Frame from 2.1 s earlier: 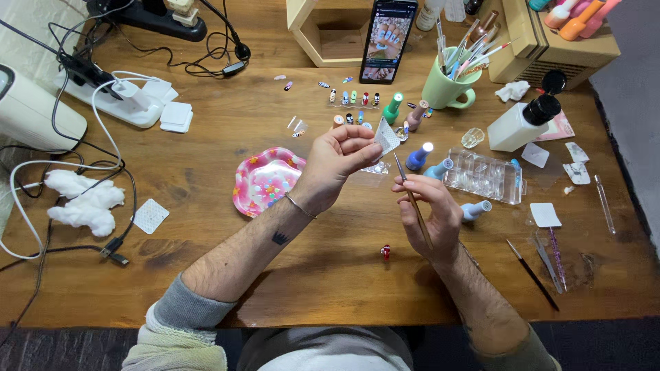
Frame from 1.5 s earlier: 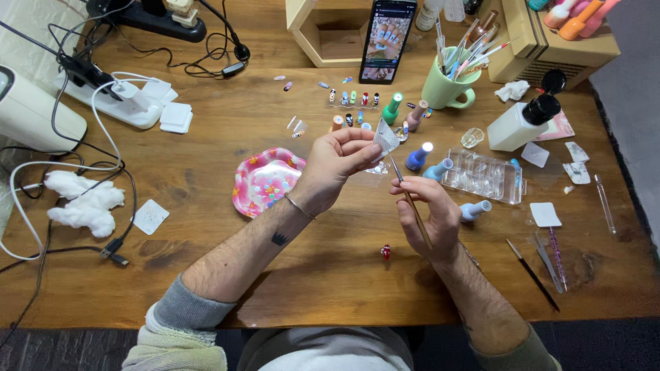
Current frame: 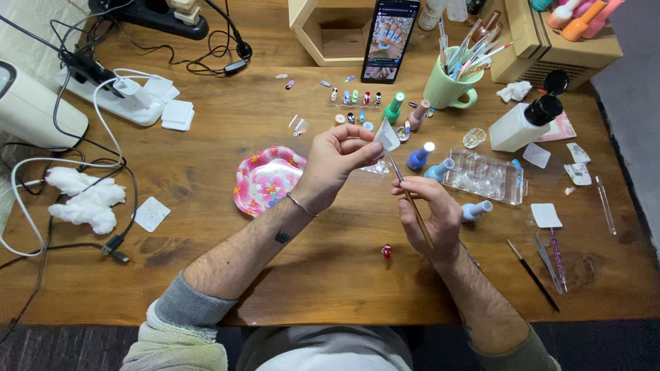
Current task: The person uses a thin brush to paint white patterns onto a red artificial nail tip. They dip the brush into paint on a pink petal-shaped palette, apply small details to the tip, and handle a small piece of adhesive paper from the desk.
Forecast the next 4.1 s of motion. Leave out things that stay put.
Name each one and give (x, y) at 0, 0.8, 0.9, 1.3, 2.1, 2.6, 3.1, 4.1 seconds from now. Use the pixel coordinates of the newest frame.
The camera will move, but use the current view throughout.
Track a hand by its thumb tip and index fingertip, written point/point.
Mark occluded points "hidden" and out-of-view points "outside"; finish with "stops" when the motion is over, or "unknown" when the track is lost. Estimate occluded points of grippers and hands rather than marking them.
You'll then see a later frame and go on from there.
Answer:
thin gold-handled brush: (411, 202) (430, 207) (429, 208) (411, 211) (439, 207) (440, 208) (451, 205) (449, 200)
small white paint-stained paper square: (387, 136) (392, 153) (395, 168) (399, 183) (406, 209) stops
left hand: (379, 144)/(372, 136) (383, 161)/(384, 153) (386, 174)/(391, 164) (393, 201)/(403, 200) (394, 211)/(400, 210) (387, 211)/(391, 211) (367, 257)/(383, 223) (378, 258)/(388, 230)
right hand: (401, 198)/(403, 184) (411, 197)/(413, 192) (410, 196)/(414, 194) (397, 202)/(397, 203) (442, 221)/(426, 187) (421, 189)/(419, 185) (420, 193)/(427, 195) (446, 202)/(413, 186)

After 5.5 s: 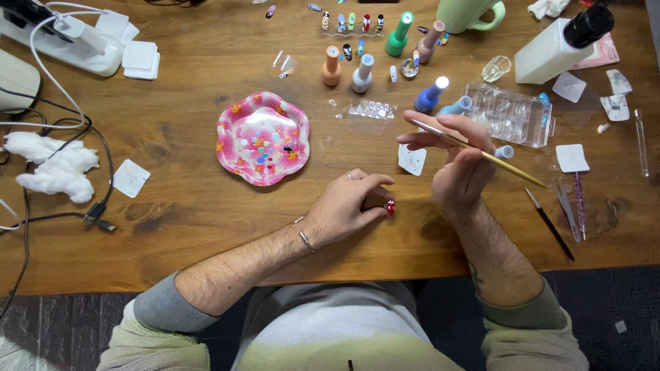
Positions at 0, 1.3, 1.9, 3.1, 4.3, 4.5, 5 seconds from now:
thin gold-handled brush: (478, 153) (443, 151) (448, 152) (429, 140) (299, 147) (292, 146) (288, 142)
red artificial nail tip: (390, 207) (377, 193) (375, 183) (362, 199) (198, 127) stops
left hand: (381, 212)/(393, 183) (372, 195)/(374, 169) (371, 186)/(371, 162) (358, 196)/(362, 173) (197, 130)/(197, 125) stops
right hand: (480, 156)/(447, 121) (443, 132)/(438, 131) (449, 133)/(434, 152) (425, 138)/(418, 131) (294, 153)/(292, 148) (291, 147)/(289, 149) (291, 142)/(285, 139)

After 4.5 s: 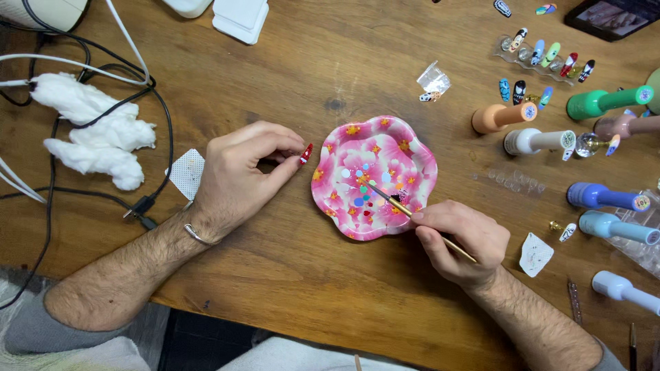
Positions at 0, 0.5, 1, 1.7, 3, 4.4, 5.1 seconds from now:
thin gold-handled brush: (420, 221) (418, 215) (402, 217) (401, 217) (401, 216) (532, 290) (562, 316)
red artificial nail tip: (306, 154) (308, 152) (308, 154) (308, 156) (307, 155) (434, 272) (461, 286)
left hand: (298, 153)/(304, 149) (300, 153)/(306, 148) (300, 153)/(307, 151) (300, 154)/(307, 152) (299, 153)/(306, 151) (423, 274)/(428, 270) (452, 288)/(457, 290)
right hand: (420, 225)/(413, 220) (422, 218)/(413, 207) (401, 223)/(396, 220) (400, 220)/(394, 219) (401, 221)/(395, 218) (540, 296)/(537, 283) (556, 318)/(531, 300)

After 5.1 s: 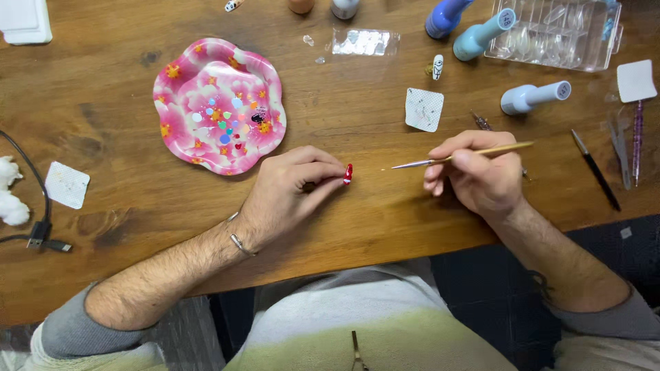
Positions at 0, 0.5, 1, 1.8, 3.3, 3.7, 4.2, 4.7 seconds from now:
thin gold-handled brush: (462, 156) (442, 171) (431, 176) stops
right hand: (455, 160)/(433, 156) (386, 188)/(385, 184) (370, 186)/(376, 185) stops

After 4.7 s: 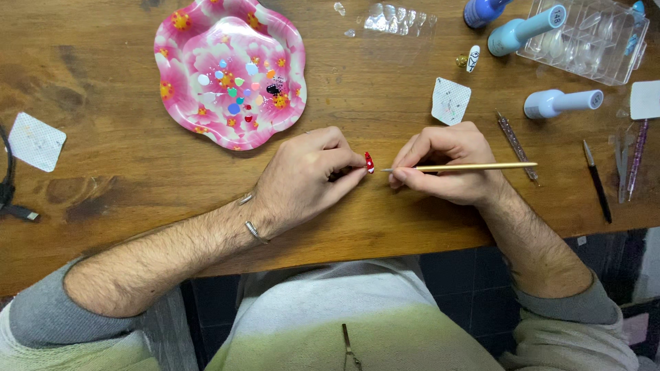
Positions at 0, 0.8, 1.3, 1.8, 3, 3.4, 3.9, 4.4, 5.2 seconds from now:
thin gold-handled brush: (459, 167) (460, 166) (461, 167) (463, 169) (462, 168) (468, 157) (302, 92) (260, 97) (258, 109)
red artificial nail tip: (369, 162) (369, 162) (369, 162) (370, 163) (370, 163) (351, 163) (142, 79) (138, 85) (133, 78)
left hand: (360, 168)/(364, 166) (361, 168)/(363, 166) (361, 168)/(363, 166) (361, 168)/(364, 166) (360, 168)/(366, 166) (341, 169)/(349, 167) (146, 81)/(136, 79) (145, 87)/(130, 82) (137, 80)/(124, 76)
right hand: (392, 173)/(400, 174) (394, 172)/(402, 174) (392, 173)/(400, 174) (392, 173)/(402, 175) (395, 169)/(407, 173) (404, 162)/(409, 157) (273, 86)/(278, 85) (233, 91)/(239, 95) (237, 102)/(234, 103)

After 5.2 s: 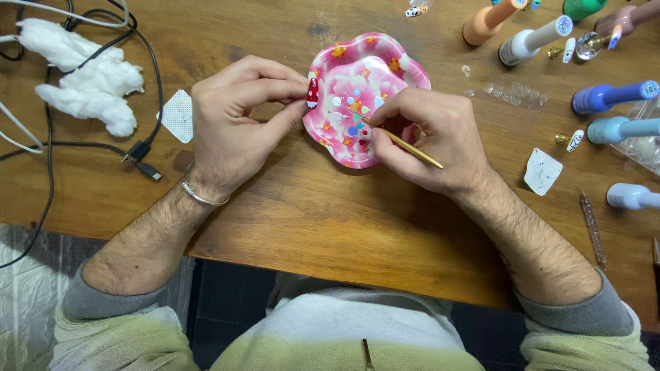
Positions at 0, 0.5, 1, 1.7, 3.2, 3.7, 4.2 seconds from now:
thin gold-handled brush: (394, 139) (453, 154) (548, 246) (537, 250) (529, 251) stops
red artificial nail tip: (312, 92) (317, 99) (431, 202) (447, 206) stops
left hand: (312, 93)/(309, 89) (317, 100)/(317, 97) (421, 202)/(426, 202) (438, 208)/(444, 211) stops
right hand: (377, 129)/(376, 130) (429, 149)/(411, 129) (495, 230)/(497, 225) (478, 228)/(485, 231) stops

